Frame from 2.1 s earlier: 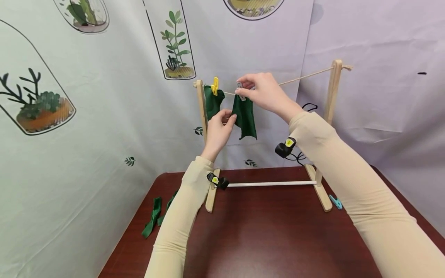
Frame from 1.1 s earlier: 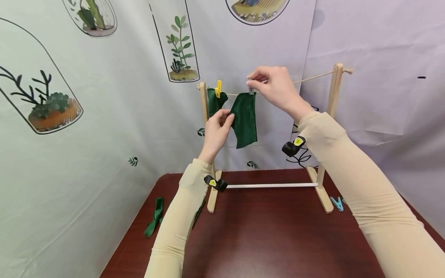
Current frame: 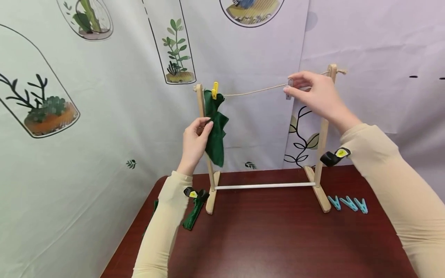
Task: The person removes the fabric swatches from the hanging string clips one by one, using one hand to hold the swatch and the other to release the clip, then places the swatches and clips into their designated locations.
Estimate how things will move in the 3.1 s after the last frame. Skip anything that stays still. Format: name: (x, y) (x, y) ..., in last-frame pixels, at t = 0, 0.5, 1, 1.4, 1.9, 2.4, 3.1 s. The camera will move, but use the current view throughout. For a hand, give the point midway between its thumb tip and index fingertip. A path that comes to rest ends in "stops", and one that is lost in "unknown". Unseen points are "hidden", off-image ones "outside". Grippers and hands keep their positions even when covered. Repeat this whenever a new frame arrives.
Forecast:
green fabric swatch: (216, 139) (200, 147) (193, 159) (189, 176) (185, 194) (184, 209) (194, 232)
gray clothespin: (289, 89) (324, 97) (352, 110) (373, 121) (392, 138) (394, 155) (396, 177)
left hand: (209, 120) (194, 129) (187, 143) (185, 157) (184, 174) (181, 191) (194, 213)
right hand: (285, 81) (321, 89) (350, 102) (373, 113) (395, 130) (398, 148) (399, 169)

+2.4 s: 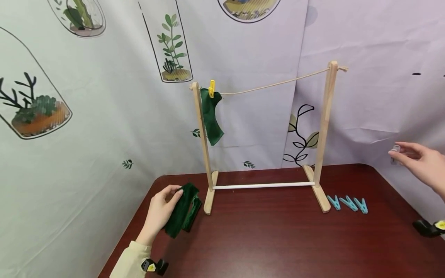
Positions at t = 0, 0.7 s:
green fabric swatch: (181, 210) (191, 233)
gray clothespin: (395, 154) (396, 176)
left hand: (178, 191) (191, 214)
right hand: (399, 147) (400, 169)

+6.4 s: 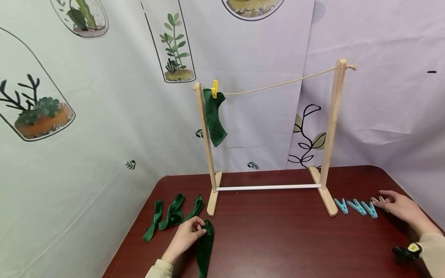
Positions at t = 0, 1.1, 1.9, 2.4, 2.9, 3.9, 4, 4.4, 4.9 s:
left hand: (202, 232) (194, 220) (197, 207) (199, 192) (197, 174) (195, 140) (196, 135) (199, 114) (203, 104)

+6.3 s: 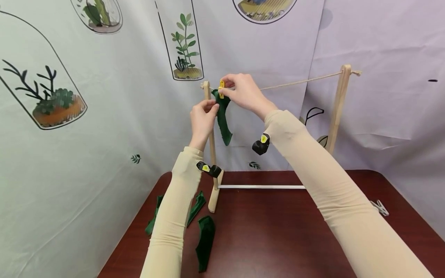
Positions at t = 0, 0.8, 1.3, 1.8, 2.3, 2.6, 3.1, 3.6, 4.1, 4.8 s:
green fabric swatch: (222, 117) (222, 117) (221, 123) (218, 129) (217, 130) (210, 128) (191, 137) (174, 147) (154, 163) (141, 187)
yellow clothespin: (222, 89) (226, 85) (235, 83) (241, 82) (242, 87) (249, 89) (266, 92) (288, 93) (316, 102) (350, 127)
left hand: (214, 101) (212, 101) (213, 102) (212, 105) (211, 105) (200, 105) (188, 113) (173, 122) (153, 136) (144, 163)
right hand: (216, 85) (219, 78) (230, 77) (236, 77) (237, 79) (244, 81) (262, 82) (286, 84) (317, 94) (353, 122)

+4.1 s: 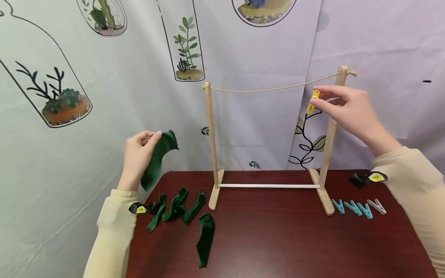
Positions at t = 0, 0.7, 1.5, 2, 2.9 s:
green fabric swatch: (156, 161) (143, 184) (146, 213) (155, 229) (163, 244)
yellow clothespin: (313, 102) (346, 127) (370, 155) (380, 175) (385, 204)
left hand: (155, 135) (146, 161) (151, 194) (162, 211) (171, 229)
right hand: (313, 94) (349, 121) (375, 149) (384, 168) (385, 194)

